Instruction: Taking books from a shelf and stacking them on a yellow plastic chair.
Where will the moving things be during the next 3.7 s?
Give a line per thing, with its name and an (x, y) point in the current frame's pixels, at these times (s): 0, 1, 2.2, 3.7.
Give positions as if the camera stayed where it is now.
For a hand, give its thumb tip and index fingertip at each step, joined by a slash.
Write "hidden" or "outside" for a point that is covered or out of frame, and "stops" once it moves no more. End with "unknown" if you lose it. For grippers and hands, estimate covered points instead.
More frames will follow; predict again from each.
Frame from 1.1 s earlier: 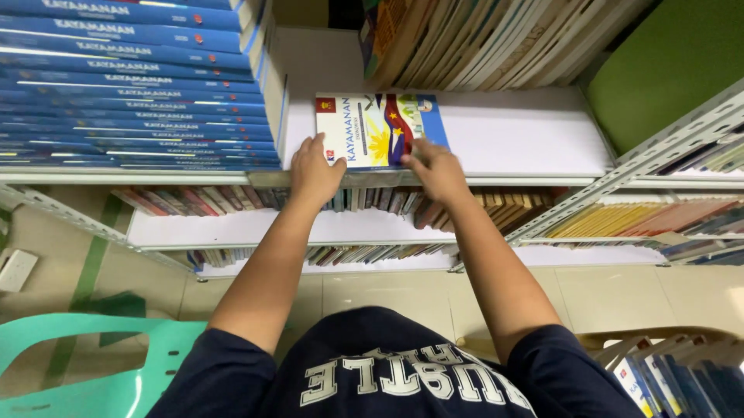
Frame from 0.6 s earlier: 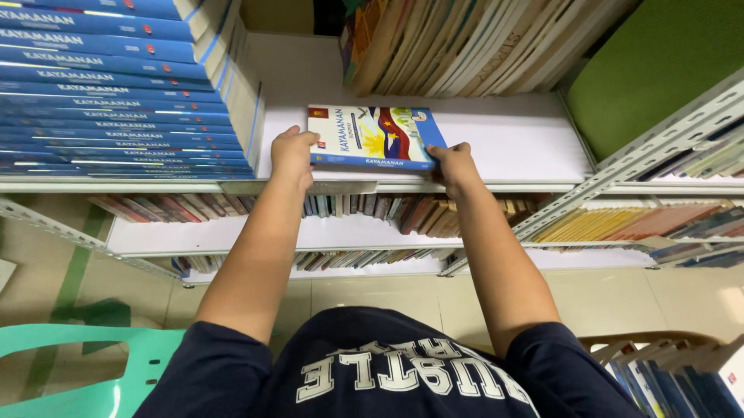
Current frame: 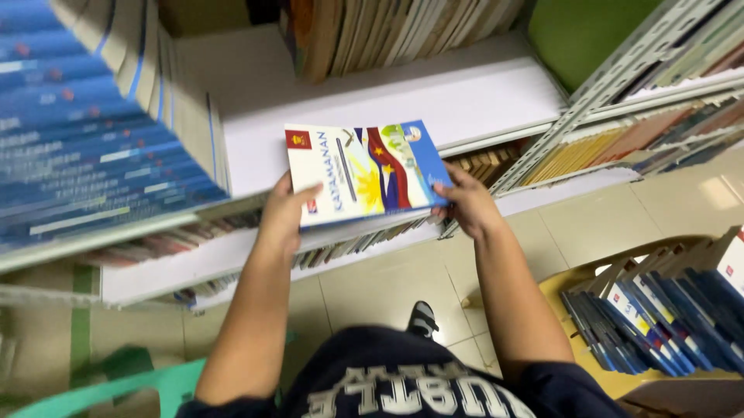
white and blue Kayamanan textbook: (367, 172) outside outside hidden
left hand: (319, 189)/(314, 175) (737, 261)/(734, 240) (517, 250)/(509, 212) (57, 48)/outside
right hand: (437, 182)/(431, 167) outside (584, 235)/(596, 202) (96, 73)/outside

